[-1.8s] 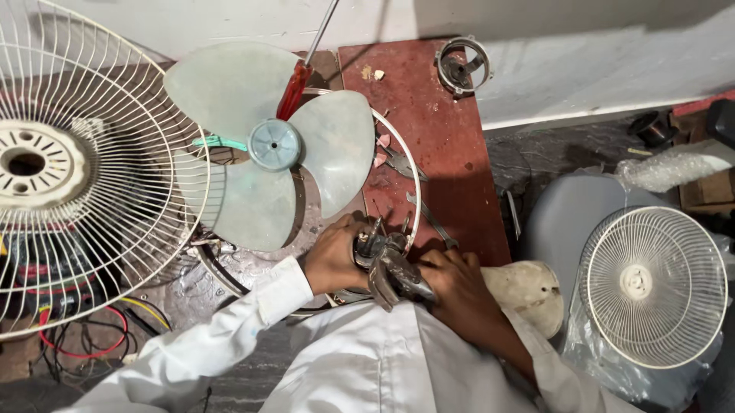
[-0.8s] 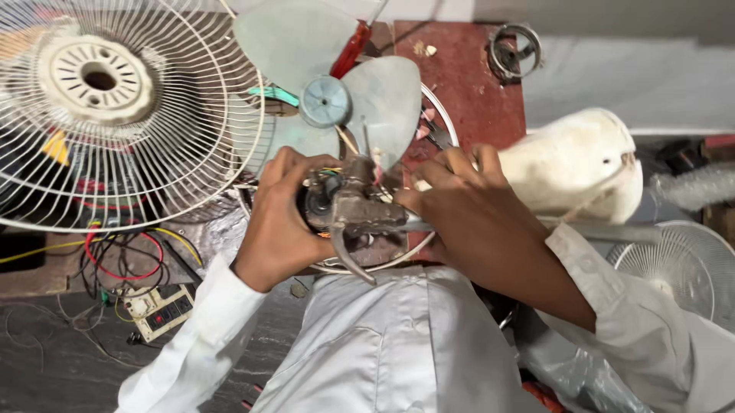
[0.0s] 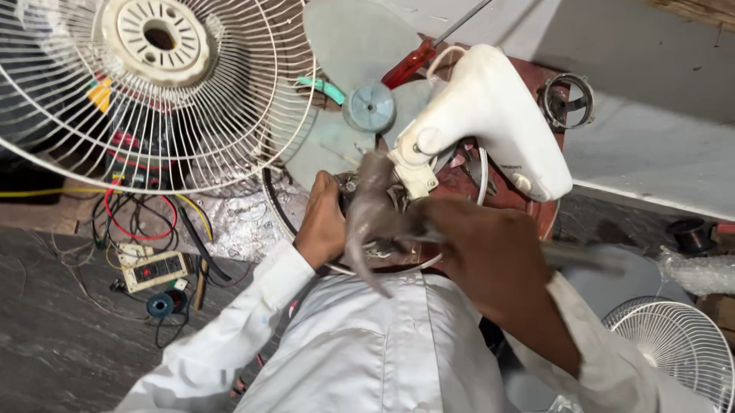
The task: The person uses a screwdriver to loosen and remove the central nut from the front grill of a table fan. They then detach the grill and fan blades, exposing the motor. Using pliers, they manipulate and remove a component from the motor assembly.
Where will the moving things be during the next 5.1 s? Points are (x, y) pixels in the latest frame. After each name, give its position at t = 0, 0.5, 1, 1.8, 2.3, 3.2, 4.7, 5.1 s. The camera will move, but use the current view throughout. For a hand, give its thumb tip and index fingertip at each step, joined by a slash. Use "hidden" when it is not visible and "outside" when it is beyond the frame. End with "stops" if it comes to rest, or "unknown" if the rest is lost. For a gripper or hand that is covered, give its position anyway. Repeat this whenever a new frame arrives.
claw hammer: (379, 220) (458, 226) (488, 228) (587, 227) (475, 245) (458, 299) (455, 322) (449, 331)
fan motor with wires: (358, 201) (382, 207) (395, 191) (399, 197) (402, 203) (393, 202) (387, 214) (384, 212)
left hand: (381, 221)/(353, 178) (384, 241)/(378, 187) (401, 219)/(370, 167) (404, 219)/(371, 169) (398, 226)/(372, 166) (407, 216)/(360, 180) (411, 219)/(377, 187) (405, 224)/(373, 189)
right hand: (434, 251)/(419, 211) (460, 264)/(470, 255) (472, 258)/(477, 266) (507, 254)/(512, 247) (471, 252)/(480, 237) (446, 329)/(456, 299) (417, 344)/(421, 311) (439, 357)/(451, 335)

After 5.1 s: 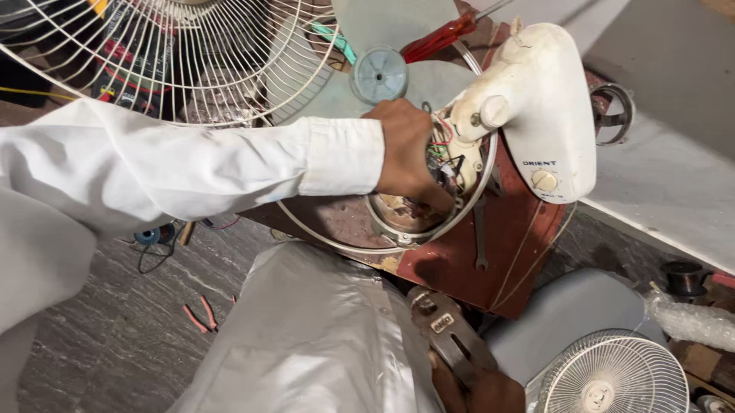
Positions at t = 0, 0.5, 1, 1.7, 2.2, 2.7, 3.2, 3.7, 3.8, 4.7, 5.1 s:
claw hammer: (451, 336) (443, 322) (483, 275) (469, 287) (521, 295) (504, 249) (500, 190) (493, 187) (490, 185) (460, 207) (459, 220)
fan motor with wires: (418, 195) (410, 197) (410, 199) (410, 191) (416, 203) (416, 193) (419, 225) (428, 235) (429, 238) (423, 257) (423, 257)
white plastic fan base: (540, 103) (540, 103) (540, 103) (540, 103) (540, 103) (540, 103) (542, 127) (556, 131) (556, 131) (548, 134) (548, 134)
left hand: (440, 213)/(411, 167) (440, 216)/(404, 171) (439, 214)/(399, 169) (440, 212)/(391, 167) (423, 223)/(374, 185) (416, 220)/(389, 155) (430, 261)/(398, 193) (435, 266)/(412, 198) (435, 268)/(412, 200) (439, 281)/(410, 224) (435, 284)/(402, 226)
right hand: (436, 361)/(451, 340) (428, 347)/(439, 324) (456, 300)/(468, 275) (447, 305)/(461, 288) (488, 313)/(498, 281) (473, 275)/(475, 272) (476, 221)/(467, 204) (472, 223)/(462, 204) (473, 220)/(465, 208) (447, 245)/(443, 229) (442, 253)/(439, 234)

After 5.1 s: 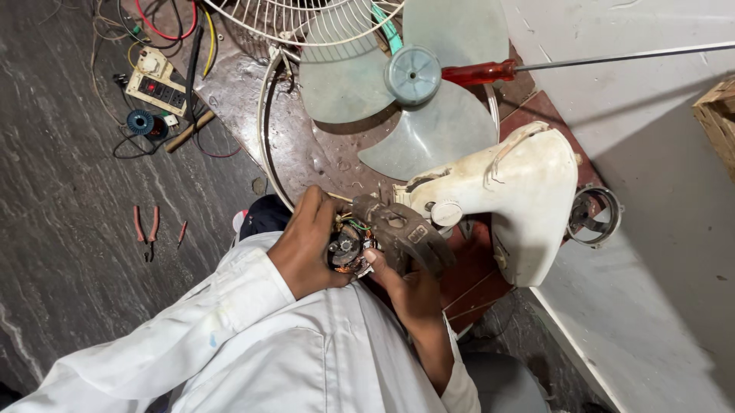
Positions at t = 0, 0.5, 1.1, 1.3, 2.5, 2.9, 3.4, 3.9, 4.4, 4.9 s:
claw hammer: (402, 232) (445, 217) (453, 170) (452, 167) (407, 196) (403, 200) (411, 189) (472, 153) (500, 55) (412, 110)
fan motor with wires: (347, 245) (371, 226) (372, 179) (364, 175) (362, 177) (362, 185) (363, 184) (372, 176) (378, 169) (356, 192)
white plastic fan base: (519, 193) (547, 220) (556, 206) (557, 204) (562, 206) (559, 232) (556, 224) (578, 217) (546, 213) (522, 277)
left hand: (345, 278)/(343, 206) (354, 259)/(373, 193) (382, 213)/(373, 138) (392, 194)/(323, 133) (390, 194)/(360, 149) (387, 202)/(368, 152) (388, 200)/(375, 149) (391, 191)/(377, 148) (395, 182)/(376, 148) (378, 218)/(356, 162)
right hand: (369, 253)/(378, 235) (394, 228)/(397, 215) (403, 176)/(407, 172) (404, 177)/(411, 187) (398, 200)/(407, 174) (385, 204)/(402, 171) (384, 196)/(398, 175) (423, 179)/(453, 158) (472, 133)/(493, 113) (413, 155)/(419, 127)

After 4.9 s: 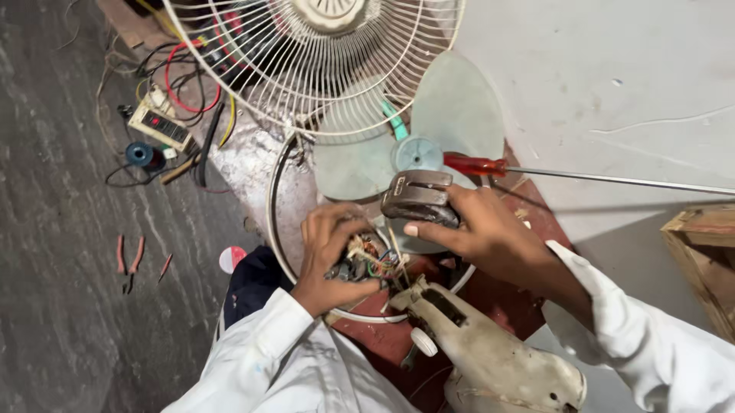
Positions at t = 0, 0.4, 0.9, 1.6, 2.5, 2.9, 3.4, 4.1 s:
claw hammer: (420, 197) (415, 207) (422, 204) (446, 218) (447, 227) (444, 230) (483, 269) (583, 319)
fan motor with wires: (358, 259) (377, 239) (386, 241) (380, 233) (377, 242) (373, 242) (387, 260) (385, 258)
white plastic fan base: (500, 361) (516, 344) (515, 349) (481, 361) (467, 353) (466, 353) (475, 362) (473, 362)
left hand: (374, 286)/(363, 232) (405, 260)/(360, 204) (415, 262)/(367, 213) (398, 252)/(380, 205) (395, 256)/(382, 225) (390, 260)/(381, 228) (408, 289)/(398, 236) (411, 296)/(389, 250)
right hand: (417, 237)/(424, 211) (437, 232)/(405, 223) (414, 237)/(415, 197) (453, 253)/(436, 236) (438, 257)/(434, 237) (439, 264)/(438, 245) (467, 282)/(453, 241) (503, 279)/(507, 266)

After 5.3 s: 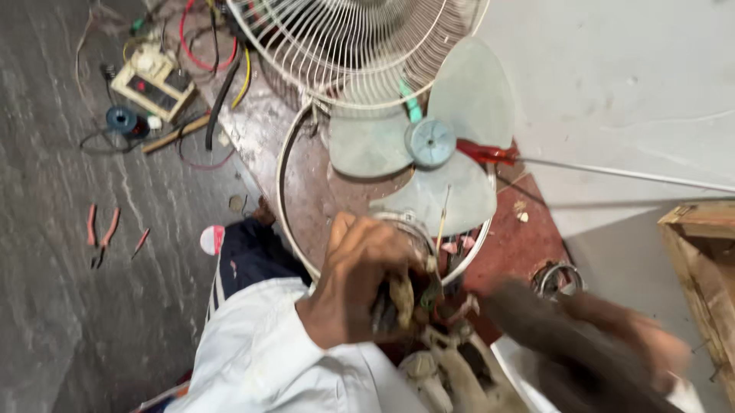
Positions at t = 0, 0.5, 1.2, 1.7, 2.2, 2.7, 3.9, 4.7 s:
claw hammer: (568, 344) (498, 288) (508, 303) (507, 288) (543, 324) (541, 331) (485, 280) (449, 305)
fan motor with wires: (396, 281) (404, 289) (403, 282) (401, 280) (407, 294) (405, 282) (396, 291) (396, 296)
white plastic fan base: (465, 379) (464, 395) (472, 402) (472, 406) (458, 411) (455, 409) outside outside
left hand: (414, 320)/(402, 261) (428, 321)/(405, 258) (430, 326)/(405, 282) (428, 321)/(403, 283) (424, 338)/(407, 290) (414, 333)/(407, 280) (406, 333)/(408, 298) (399, 338)/(402, 299)
right hand: (506, 301)/(508, 285) (483, 284)/(484, 271) (463, 307)/(477, 262) (479, 294)/(502, 287) (507, 301)/(511, 284) (495, 319)/(514, 293) (464, 306)/(471, 271) (436, 292)/(436, 269)

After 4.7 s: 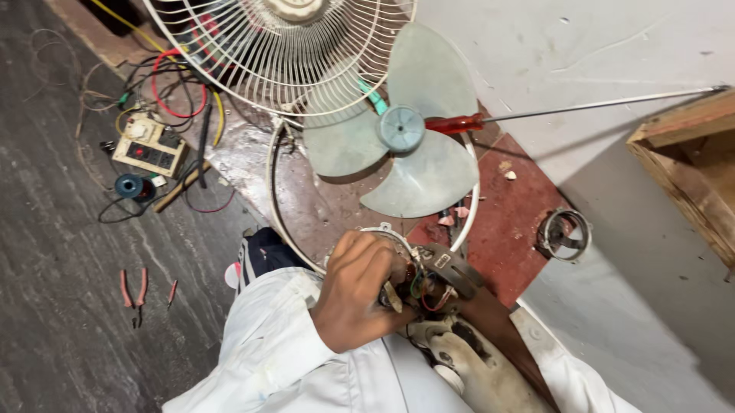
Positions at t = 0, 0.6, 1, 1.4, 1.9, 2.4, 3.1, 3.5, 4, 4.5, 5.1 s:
claw hammer: (450, 271) (457, 278) (463, 260) (501, 246) (472, 199) (566, 218) (496, 201) (520, 204) (638, 271) (541, 238) (573, 229)
fan motor with wires: (390, 273) (401, 266) (398, 249) (418, 234) (390, 176) (397, 193) (397, 196) (388, 197) (417, 193) (419, 211) (441, 252)
white plastic fan base: (473, 367) (472, 361) (471, 338) (505, 324) (480, 299) (461, 310) (456, 323) (463, 326) (459, 323) (466, 338) (475, 355)
left hand: (405, 311)/(395, 273) (405, 310)/(409, 223) (406, 292)/(397, 211) (439, 276)/(416, 193) (406, 213)/(392, 124) (421, 235)/(400, 145) (416, 240)/(403, 149) (425, 244)/(402, 153) (434, 243)/(431, 150) (443, 250)/(443, 165) (466, 288)/(474, 195)
right hand: (435, 262)/(429, 242) (452, 244)/(448, 225) (445, 243)/(441, 224) (451, 231)/(447, 212) (463, 192)/(461, 176) (490, 234)/(490, 210) (504, 242)/(505, 217) (499, 243)/(501, 217) (498, 246)/(501, 220) (508, 241)/(511, 216) (506, 255)/(532, 225)

